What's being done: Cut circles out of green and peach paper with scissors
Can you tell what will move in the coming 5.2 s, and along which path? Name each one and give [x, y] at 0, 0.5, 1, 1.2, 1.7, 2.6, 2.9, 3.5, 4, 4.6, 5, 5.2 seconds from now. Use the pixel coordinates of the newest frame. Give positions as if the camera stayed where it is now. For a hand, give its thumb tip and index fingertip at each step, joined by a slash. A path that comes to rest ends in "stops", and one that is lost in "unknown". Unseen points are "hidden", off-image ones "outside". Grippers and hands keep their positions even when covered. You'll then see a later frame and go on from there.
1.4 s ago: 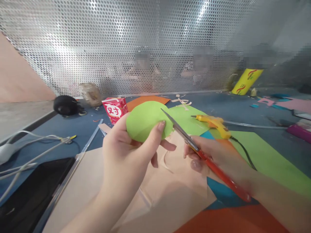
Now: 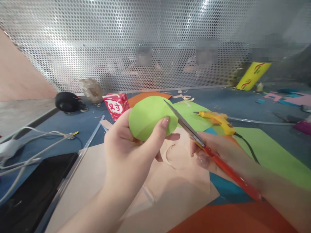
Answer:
green paper circle: [153, 118] [155, 121] [165, 132] [167, 134] [159, 126] [152, 120] [151, 119] [152, 121] [154, 122] [154, 122] [152, 121] [151, 120]
left hand: [171, 114]/[163, 116] [174, 116]/[167, 120] [181, 122]/[176, 131] [182, 123]/[178, 134] [176, 118]/[172, 124] [165, 114]/[161, 117] [165, 114]/[159, 117] [165, 114]/[160, 117] [167, 116]/[159, 121] [166, 118]/[160, 122] [166, 117]/[159, 117] [164, 117]/[159, 118]
right hand: [184, 147]/[194, 155] [186, 165]/[195, 158] [187, 164]/[195, 159] [187, 167]/[193, 159] [189, 164]/[199, 160] [186, 159]/[201, 159] [186, 159]/[201, 158] [184, 162]/[202, 158] [185, 157]/[200, 158] stops

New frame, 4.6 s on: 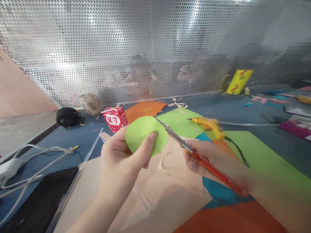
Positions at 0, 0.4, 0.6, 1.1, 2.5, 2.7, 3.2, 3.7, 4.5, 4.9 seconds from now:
green paper circle: [147, 135] [145, 134] [143, 134] [149, 141] [154, 142] [153, 144] [152, 144] [154, 145] [143, 122] [137, 122]
left hand: [156, 131]/[151, 134] [156, 130]/[151, 130] [155, 130]/[151, 131] [162, 132]/[157, 138] [163, 135]/[162, 145] [162, 136]/[158, 147] [163, 137]/[160, 148] [165, 138]/[161, 148] [146, 120]/[135, 117] [140, 120]/[134, 121]
right hand: [177, 164]/[192, 164] [178, 163]/[193, 163] [177, 164]/[193, 163] [177, 162]/[192, 164] [179, 164]/[194, 167] [180, 150]/[194, 167] unknown

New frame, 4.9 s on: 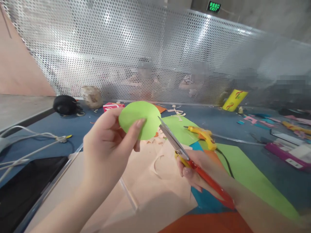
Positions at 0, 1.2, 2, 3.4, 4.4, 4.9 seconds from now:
green paper circle: [140, 120] [145, 124] [147, 127] [154, 133] [139, 119] [143, 123]
red-handled scissors: [190, 162] [190, 166] [191, 161] [190, 159] [188, 169] [187, 171]
left hand: [143, 119]/[137, 119] [143, 121]/[146, 117] [152, 125]/[150, 133] [158, 131]/[157, 134] [138, 118]/[132, 119] [143, 121]/[137, 123]
right hand: [175, 168]/[188, 172] [174, 172]/[189, 174] [181, 165]/[188, 172] [179, 165]/[187, 174] [171, 180]/[188, 178] [173, 180]/[190, 179]

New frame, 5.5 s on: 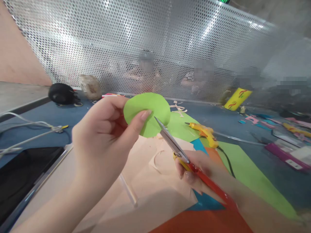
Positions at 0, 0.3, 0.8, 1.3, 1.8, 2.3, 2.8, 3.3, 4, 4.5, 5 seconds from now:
green paper circle: [147, 114] [147, 114] [147, 114] [146, 114] [145, 113] [151, 121] [159, 128] [163, 132] [146, 134] stops
red-handled scissors: [190, 166] [190, 166] [191, 166] [191, 166] [192, 164] [195, 159] [196, 158] [197, 160] [192, 164] stops
left hand: [146, 113]/[141, 113] [146, 113]/[140, 113] [146, 112]/[141, 111] [146, 113]/[140, 112] [147, 113]/[144, 113] [153, 120]/[153, 124] [160, 127]/[163, 132] [165, 130]/[166, 136] [157, 124]/[158, 140] [157, 124]/[157, 143] [162, 127]/[163, 142]
right hand: [175, 175]/[191, 176] [175, 175]/[190, 176] [174, 176]/[189, 176] [174, 175]/[190, 177] [172, 173]/[188, 174] [186, 164]/[189, 170] [187, 162]/[187, 172] [190, 164]/[191, 172] [174, 170]/[191, 174] [182, 170]/[188, 175] [186, 169]/[185, 176]

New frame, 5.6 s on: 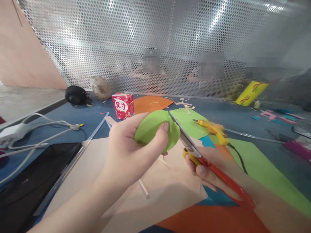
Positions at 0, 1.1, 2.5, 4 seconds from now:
green paper circle: [157, 131] [168, 135] [160, 118] [144, 99]
red-handled scissors: [203, 161] [200, 159] [198, 136] [192, 145]
left hand: [168, 124]/[170, 140] [174, 126]/[184, 153] [159, 121]/[151, 131] [150, 107]/[149, 106]
right hand: [193, 165]/[198, 173] [187, 162]/[199, 172] [184, 136]/[191, 146] [177, 151]/[194, 155]

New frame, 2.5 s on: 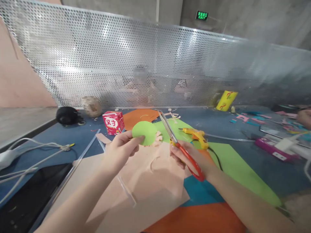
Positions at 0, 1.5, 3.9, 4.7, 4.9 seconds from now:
green paper circle: [144, 133] [129, 120] [140, 132] stops
red-handled scissors: [178, 145] [174, 154] hidden [180, 163] [181, 162]
left hand: [144, 136]/[137, 145] [134, 125]/[134, 125] [150, 137]/[144, 130] [151, 136]/[145, 131] [151, 135]/[146, 132]
right hand: [166, 146]/[175, 155] [160, 160]/[176, 163] unknown

